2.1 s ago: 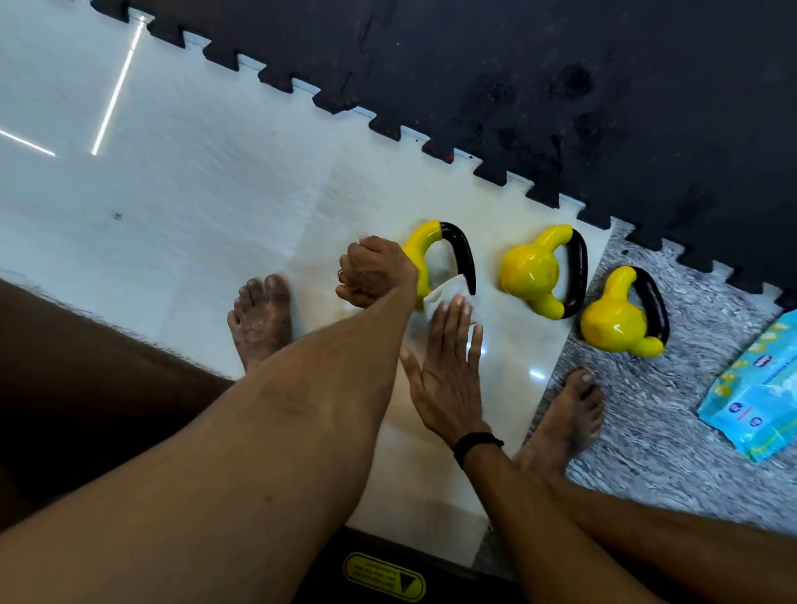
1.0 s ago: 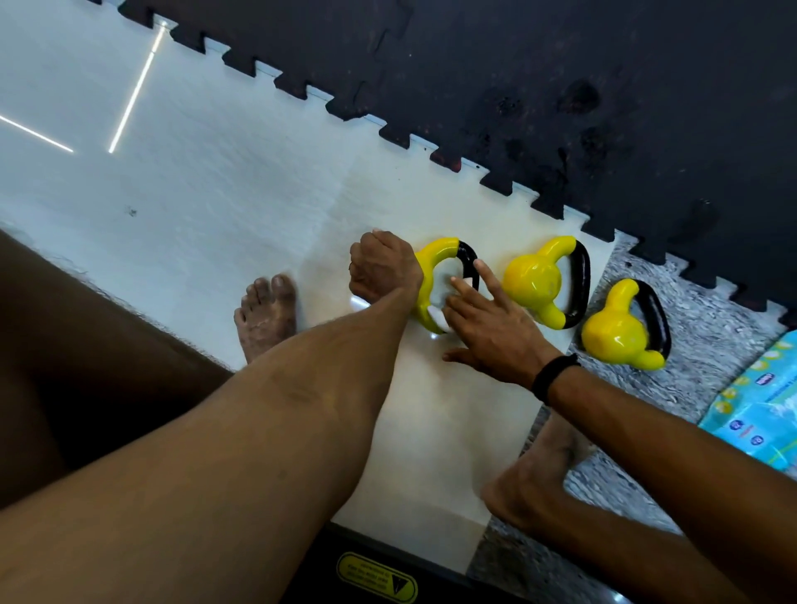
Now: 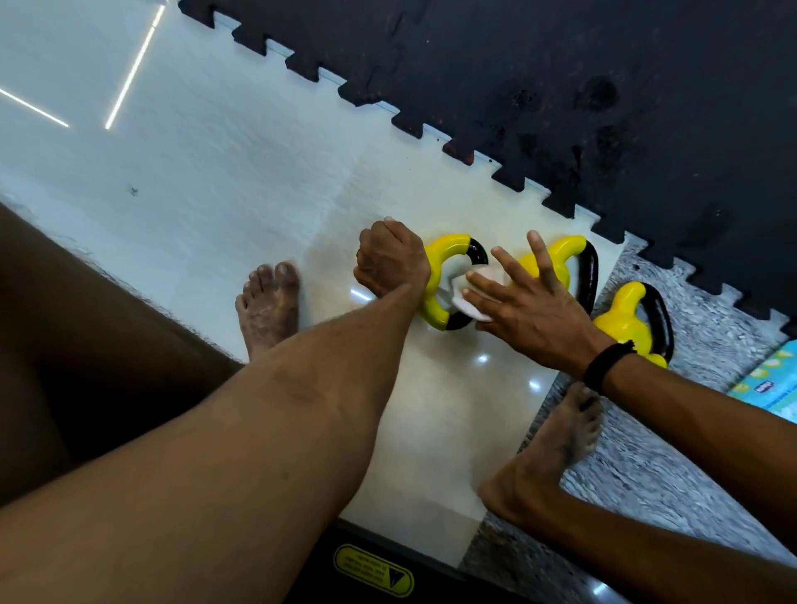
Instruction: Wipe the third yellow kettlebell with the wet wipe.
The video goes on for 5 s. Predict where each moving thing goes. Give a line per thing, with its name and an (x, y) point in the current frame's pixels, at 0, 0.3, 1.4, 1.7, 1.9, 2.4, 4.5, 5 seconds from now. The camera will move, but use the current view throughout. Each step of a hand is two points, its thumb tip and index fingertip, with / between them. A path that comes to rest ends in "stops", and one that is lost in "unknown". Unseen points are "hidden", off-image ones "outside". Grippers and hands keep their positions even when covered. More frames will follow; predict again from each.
white wet wipe: (474, 290) (479, 275) (502, 245) (465, 249) (463, 248) (458, 246) (466, 286) (464, 299)
left hand: (382, 219)/(388, 236) (385, 217)/(390, 234) (387, 217)/(394, 235) (388, 216)/(396, 235) (391, 216)/(397, 235) (396, 214)/(399, 232) (405, 240)/(405, 247) (404, 240)/(400, 240)
right hand: (483, 316)/(480, 283) (488, 298)/(468, 269) (493, 249)/(483, 264) (469, 241)/(449, 249) (517, 221)/(473, 219) (523, 221)/(472, 222) (446, 335)/(472, 299) unknown

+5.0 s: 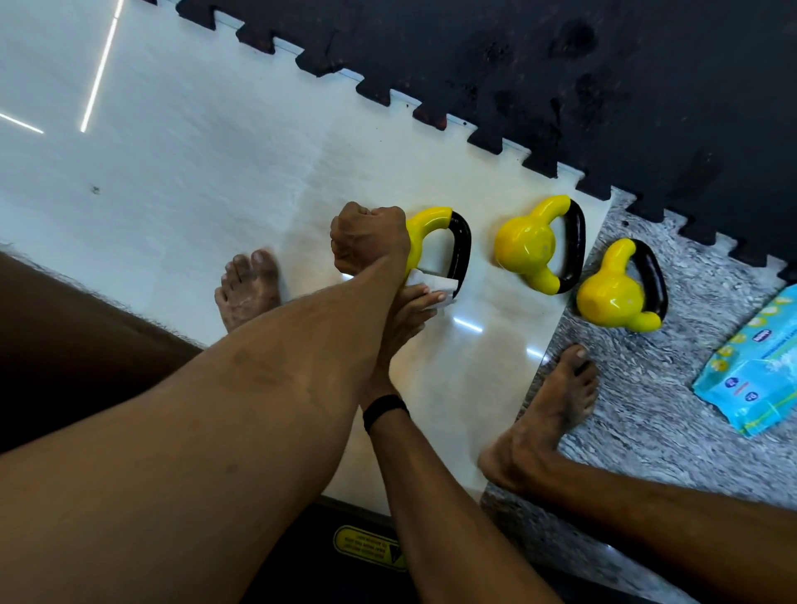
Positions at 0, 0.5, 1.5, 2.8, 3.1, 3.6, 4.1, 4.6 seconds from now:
white wet wipe: (445, 273) (445, 286) (450, 254) (425, 265) (414, 269) (428, 255) (423, 255) (435, 249)

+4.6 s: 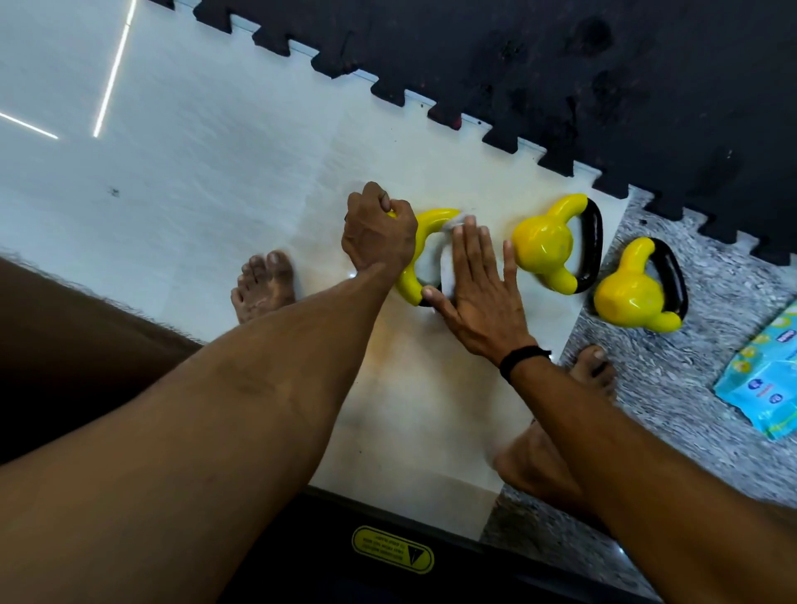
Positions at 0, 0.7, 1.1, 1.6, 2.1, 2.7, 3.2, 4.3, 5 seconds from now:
white wet wipe: (451, 249) (444, 229) (432, 238) (422, 198) (420, 200) (428, 199) (448, 206) (437, 290) (486, 262)
left hand: (392, 203)/(388, 210) (393, 200)/(389, 208) (393, 202)/(388, 207) (392, 204)/(386, 206) (392, 202)/(388, 209) (392, 205)/(388, 209) (391, 203)/(386, 209) (388, 205)/(384, 209) (376, 212)/(365, 220)
right hand: (427, 286)/(464, 230) (425, 273)/(450, 217) (431, 239)/(439, 187) (448, 198)/(448, 199) (417, 252)/(434, 202) (442, 178)/(417, 189) (442, 208)/(432, 211) (441, 303)/(434, 295) (490, 258)/(499, 261)

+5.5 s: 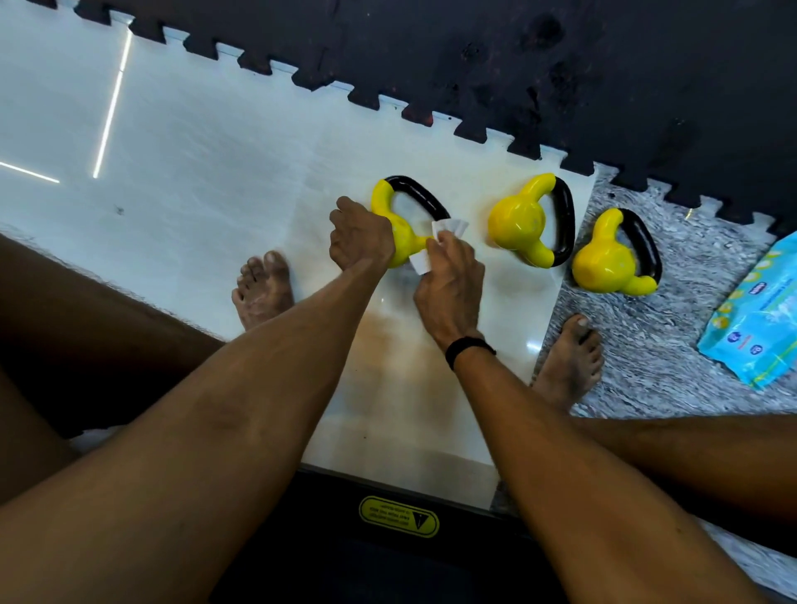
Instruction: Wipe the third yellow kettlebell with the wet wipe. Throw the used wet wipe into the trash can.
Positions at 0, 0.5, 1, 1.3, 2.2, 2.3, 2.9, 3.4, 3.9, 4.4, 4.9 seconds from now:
white wet wipe: (440, 238) (442, 236) (453, 199) (524, 70) hidden hidden hidden hidden hidden outside outside
left hand: (359, 214)/(346, 210) (357, 216)/(347, 214) (373, 216)/(366, 206) (453, 60)/(460, 114) unknown
right hand: (431, 280)/(431, 245) (444, 236)/(441, 235) (458, 194)/(480, 188) (552, 63)/(566, 68) unknown

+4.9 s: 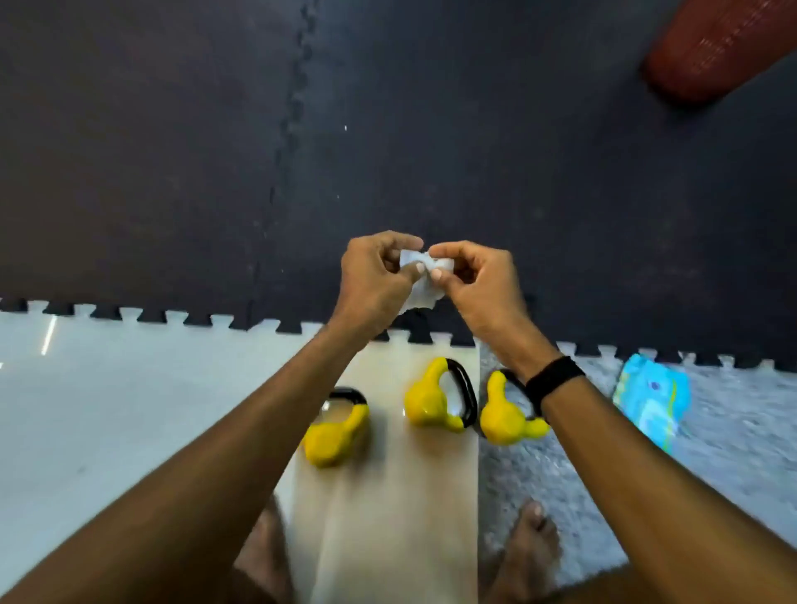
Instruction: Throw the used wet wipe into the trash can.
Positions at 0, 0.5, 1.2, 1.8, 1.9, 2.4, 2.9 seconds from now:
white wet wipe: (423, 276) (545, 494) hidden hidden hidden hidden hidden
left hand: (420, 262)/(416, 244) (542, 475)/(534, 455) unknown
right hand: (433, 270)/(432, 253) (568, 480)/(564, 470) unknown

